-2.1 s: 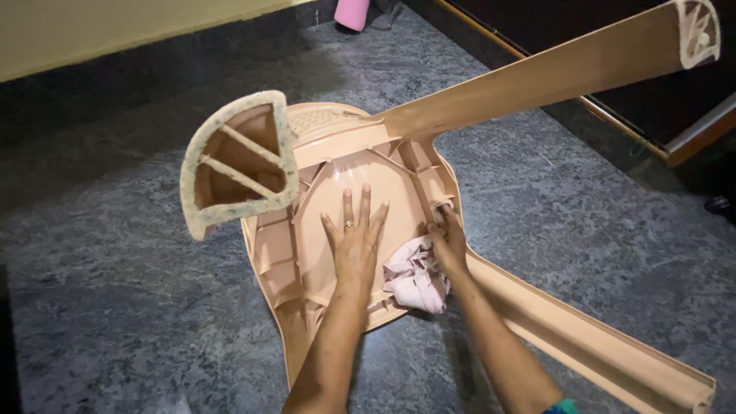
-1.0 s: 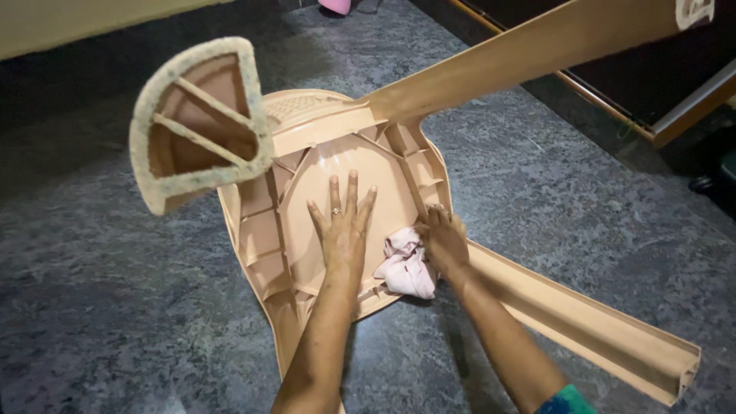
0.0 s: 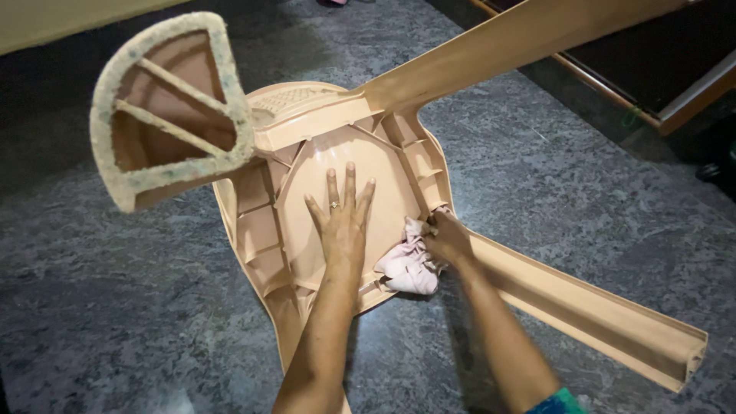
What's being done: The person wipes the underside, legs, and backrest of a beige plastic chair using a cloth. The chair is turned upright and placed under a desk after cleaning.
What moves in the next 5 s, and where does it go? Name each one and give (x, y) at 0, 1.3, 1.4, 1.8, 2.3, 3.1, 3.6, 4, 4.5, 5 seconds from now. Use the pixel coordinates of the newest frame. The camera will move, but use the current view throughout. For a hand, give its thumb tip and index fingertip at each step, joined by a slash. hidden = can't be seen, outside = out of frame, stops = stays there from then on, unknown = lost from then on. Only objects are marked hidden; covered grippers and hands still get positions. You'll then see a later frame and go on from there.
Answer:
pale pink cloth: (409, 260) (386, 281) (386, 281) (387, 282) (388, 280) (387, 281) (385, 283) (386, 284) (388, 284) (383, 296)
right hand: (427, 230)/(433, 223) (410, 256)/(425, 225) (407, 251)/(426, 217) (407, 254)/(427, 216) (409, 246)/(423, 217) (413, 259)/(416, 237) (403, 259)/(411, 239) (410, 261)/(412, 241) (412, 260)/(413, 244) (410, 292)/(407, 264)

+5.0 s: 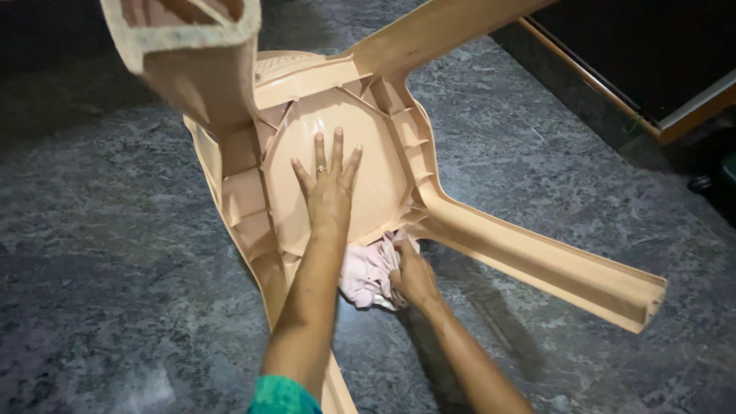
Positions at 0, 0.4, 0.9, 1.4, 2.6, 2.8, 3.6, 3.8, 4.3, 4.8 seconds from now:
pale pink cloth: (371, 273) (382, 282) (375, 277) (374, 285) (375, 301) (373, 303) (385, 290) stops
left hand: (337, 179)/(359, 146) (328, 206)/(340, 193) (342, 314)/(365, 283) (346, 317)/(361, 300) (326, 282)/(340, 259) (332, 274)/(339, 255) (322, 284)/(338, 254) (331, 275)/(339, 254) stops
right hand: (398, 270)/(397, 242) (422, 272)/(419, 253) (396, 254)/(400, 244) (390, 258)/(392, 246) (395, 270)/(388, 245) (384, 260)/(387, 228) (400, 241)/(414, 212) (399, 244)/(402, 219) (404, 239)/(411, 221) (407, 256)/(404, 237)

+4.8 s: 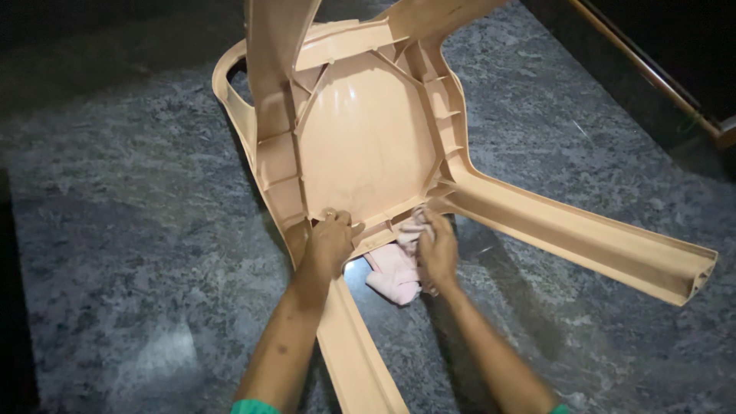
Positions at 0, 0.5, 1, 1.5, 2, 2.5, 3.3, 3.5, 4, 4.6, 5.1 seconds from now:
pale pink cloth: (398, 267) (375, 294) (380, 299) (378, 306) (376, 306) (381, 309) (392, 283) (387, 284) (367, 307) (362, 318) (383, 271)
left hand: (350, 243)/(359, 227) (346, 235)/(339, 237) (349, 234)/(340, 236) (349, 235)/(341, 236) (346, 235)/(339, 238) (347, 236)/(340, 238) (296, 242)/(268, 235) (296, 250)/(272, 237) (298, 235)/(273, 230) (295, 231)/(277, 223) (317, 288)/(328, 277)
right hand: (427, 234)/(426, 215) (371, 256)/(369, 233) (384, 262)/(375, 230) (378, 269)/(365, 248) (363, 269)/(354, 247) (365, 259)/(359, 241) (345, 265)/(339, 253) (341, 260)/(343, 258) (351, 273)/(342, 273) (358, 290)/(339, 282) (408, 211)/(402, 203)

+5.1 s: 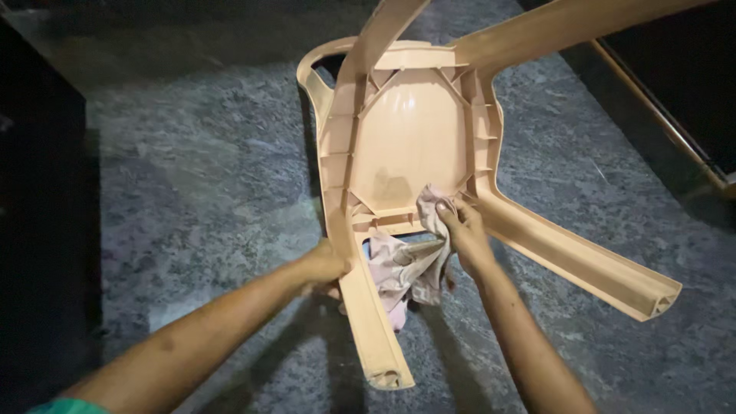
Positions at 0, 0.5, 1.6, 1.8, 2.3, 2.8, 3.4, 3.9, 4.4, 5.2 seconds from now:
beige plastic chair: (409, 140) (408, 138) (408, 131) (407, 131) (406, 134) (403, 135) (401, 146) (406, 153) stops
pale pink cloth: (409, 260) (397, 266) (378, 300) (367, 304) (339, 281) (378, 300) (347, 307) (342, 291) (427, 229) (410, 235)
left hand: (349, 266)/(358, 260) (325, 243)/(335, 240) (316, 224)/(326, 214) (315, 224)/(326, 215) (318, 233)/(331, 225) (322, 240)/(330, 238) (338, 261)/(340, 271) (329, 201)/(322, 193) (326, 205)/(319, 207) (329, 218)/(323, 211)
right hand: (440, 209)/(434, 202) (414, 223)/(404, 212) (333, 217)/(327, 207) (337, 241)/(326, 230) (350, 278)/(330, 282) (337, 222)/(329, 215) (348, 246)/(341, 243) (349, 216)/(350, 211) (461, 153)/(465, 147) (334, 240)/(334, 229)

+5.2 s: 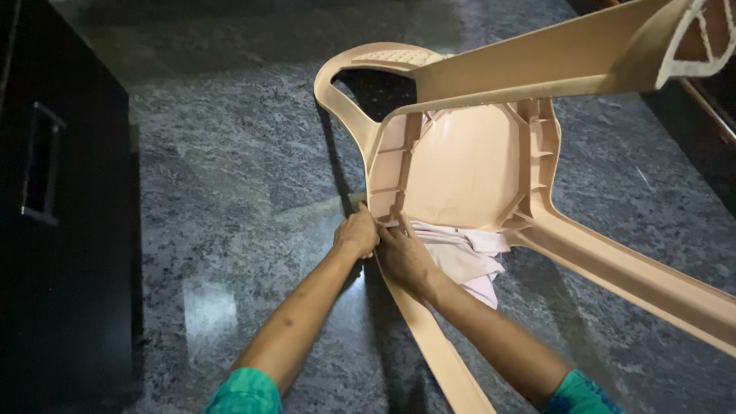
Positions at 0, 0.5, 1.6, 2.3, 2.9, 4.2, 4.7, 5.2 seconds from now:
pale pink cloth: (460, 255) (466, 256) (461, 248) (459, 247) (458, 237) (443, 274) (446, 279) (448, 279)
left hand: (374, 232)/(366, 223) (365, 229)/(363, 222) (369, 181)/(362, 185) (371, 189)/(359, 183) (375, 199)/(362, 197) (377, 204)/(357, 180) (373, 205)/(360, 193) (373, 206)/(359, 192)
right hand: (380, 256)/(378, 243) (389, 262)/(382, 256) (385, 240)/(380, 222) (385, 232)/(382, 227) (387, 219)/(379, 196) (390, 173)/(387, 157) (386, 198)/(385, 171) (386, 182)/(386, 166)

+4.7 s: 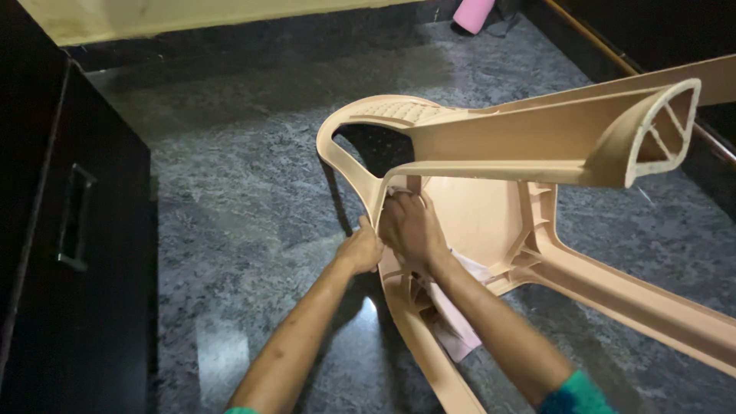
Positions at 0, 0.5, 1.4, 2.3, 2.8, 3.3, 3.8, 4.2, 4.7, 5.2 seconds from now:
beige plastic chair: (462, 216) (460, 214) (526, 233) (527, 215) (525, 200) (505, 215) (506, 204) (499, 213) (511, 213) (506, 223)
pale pink cloth: (453, 313) (454, 312) (441, 304) (377, 314) (385, 303) (390, 302) (388, 297) (394, 289) (399, 278) (394, 293)
left hand: (376, 241)/(362, 230) (376, 242)/(361, 229) (664, 171)/(660, 101) (519, 103)/(534, 106) (528, 127)/(541, 124) (518, 127)/(537, 107) (519, 129)/(540, 121) (533, 117)/(539, 119) (531, 122)/(548, 112) (568, 110)/(586, 87)
right hand: (388, 235)/(385, 210) (387, 220)/(386, 204) (493, 192)/(520, 141) (411, 226)/(452, 160) (404, 179)/(406, 161) (450, 205)/(444, 147) (391, 194)/(362, 179) (390, 183)/(394, 166) (366, 208)/(354, 178) (407, 160)/(419, 149)

